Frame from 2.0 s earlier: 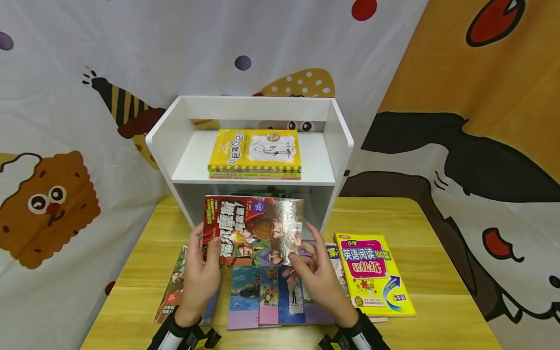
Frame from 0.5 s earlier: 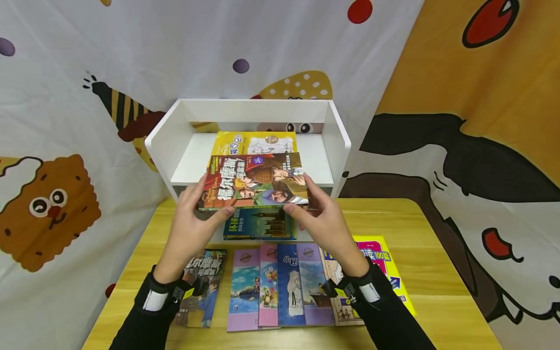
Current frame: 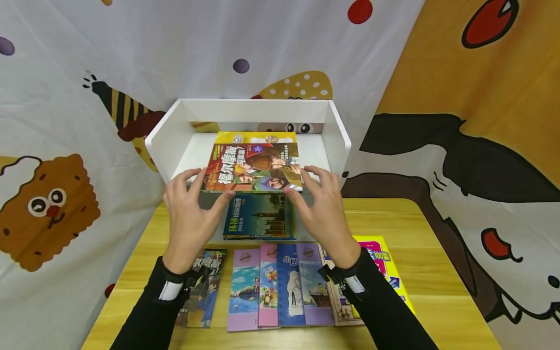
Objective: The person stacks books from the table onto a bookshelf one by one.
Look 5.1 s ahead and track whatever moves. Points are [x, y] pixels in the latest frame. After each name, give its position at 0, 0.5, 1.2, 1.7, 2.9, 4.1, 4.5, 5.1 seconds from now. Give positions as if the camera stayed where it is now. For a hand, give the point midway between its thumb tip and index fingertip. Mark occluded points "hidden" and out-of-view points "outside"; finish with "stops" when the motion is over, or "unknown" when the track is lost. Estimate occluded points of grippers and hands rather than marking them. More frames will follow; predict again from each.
red Sherlock Holmes book: [253, 168] [254, 158] [254, 153] stops
yellow English reading workbook: [379, 271] [379, 271] [379, 271] [379, 271] [379, 271] [369, 274] [365, 275] [359, 277]
left hand: [220, 183] [222, 173] [226, 166] [225, 165] [230, 225] [229, 266] stops
right hand: [296, 182] [294, 171] [293, 163] [293, 161] [303, 228] [385, 263] [381, 264] [376, 259]

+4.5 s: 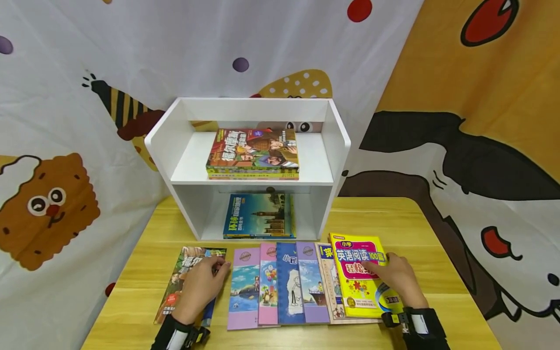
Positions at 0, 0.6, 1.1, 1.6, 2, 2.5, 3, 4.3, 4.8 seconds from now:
yellow English reading workbook: [364, 274] [358, 276] [360, 274] [349, 278] [314, 281] [300, 275] [289, 245] [277, 234] [269, 237]
left hand: [229, 264] [229, 265] [229, 265] [256, 253] [285, 243] [278, 243] [252, 230] [241, 235] [240, 245]
right hand: [380, 263] [375, 258] [381, 252] [370, 251] [328, 247] [323, 241] [335, 240] [319, 248] [306, 246]

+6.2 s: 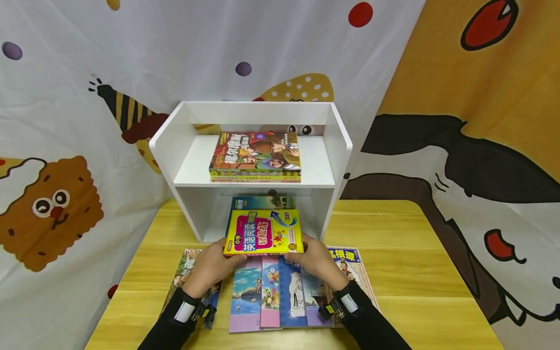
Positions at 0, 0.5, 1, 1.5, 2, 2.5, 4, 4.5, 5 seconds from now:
yellow English reading workbook: [263, 231] [265, 225] [263, 220] [262, 217] [262, 216] [262, 214] [267, 212] stops
green and brown Sherlock Holmes book: [184, 274] [184, 274] [184, 274] [184, 274] [184, 274] [184, 274] [184, 274] [201, 289] [201, 285]
left hand: [242, 251] [242, 244] [241, 239] [239, 239] [237, 237] [237, 237] [208, 263] [189, 273] [189, 274]
right hand: [291, 248] [291, 243] [290, 240] [289, 235] [288, 233] [288, 233] [297, 268] [294, 277] [294, 278]

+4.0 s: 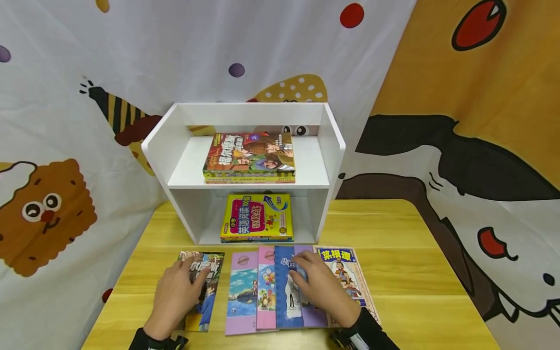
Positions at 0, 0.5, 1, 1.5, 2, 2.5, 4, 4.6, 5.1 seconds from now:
green and brown Sherlock Holmes book: [200, 289] [193, 290] [193, 287] [195, 274] [220, 265] [235, 256] [257, 233] stops
left hand: [203, 265] [184, 276] [184, 276] [185, 253] [208, 244] [223, 242] [222, 231] [220, 233] [228, 240]
right hand: [293, 269] [290, 278] [289, 278] [288, 277] [269, 271] [268, 272] [304, 237] [300, 242] [300, 245]

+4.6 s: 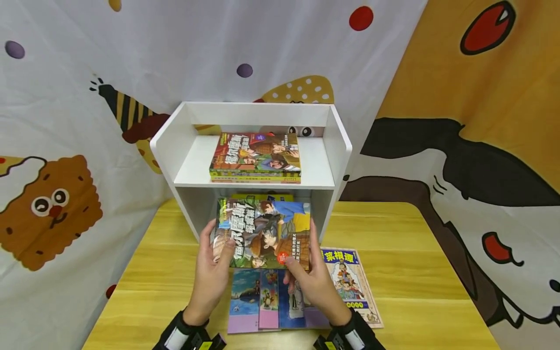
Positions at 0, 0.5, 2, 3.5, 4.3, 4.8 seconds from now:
green and brown Sherlock Holmes book: [262, 234] [265, 233] [256, 181] [254, 156] [256, 150] [255, 150]
left hand: [225, 232] [233, 238] [222, 193] [225, 171] [228, 164] [229, 165]
right hand: [305, 242] [305, 245] [298, 188] [292, 168] [288, 161] [285, 162]

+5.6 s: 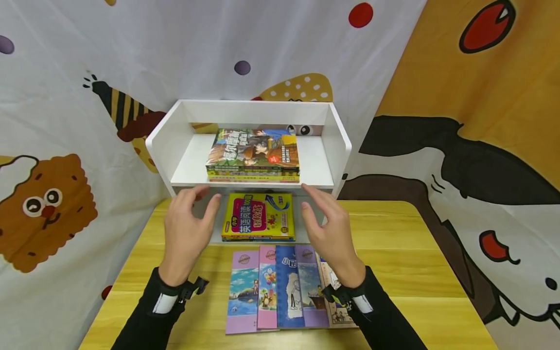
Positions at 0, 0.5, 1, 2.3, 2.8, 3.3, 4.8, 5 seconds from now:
pink and white book with balloon illustration: [268, 287] [268, 287] [268, 287] [270, 285] [258, 280] [270, 269] [276, 253] [270, 244]
left hand: [215, 194] [230, 224] [259, 261] [269, 262] [252, 253] [252, 247] [240, 232] [233, 231]
right hand: [307, 196] [307, 234] [296, 263] [287, 277] [287, 274] [290, 264] [324, 241] [319, 250]

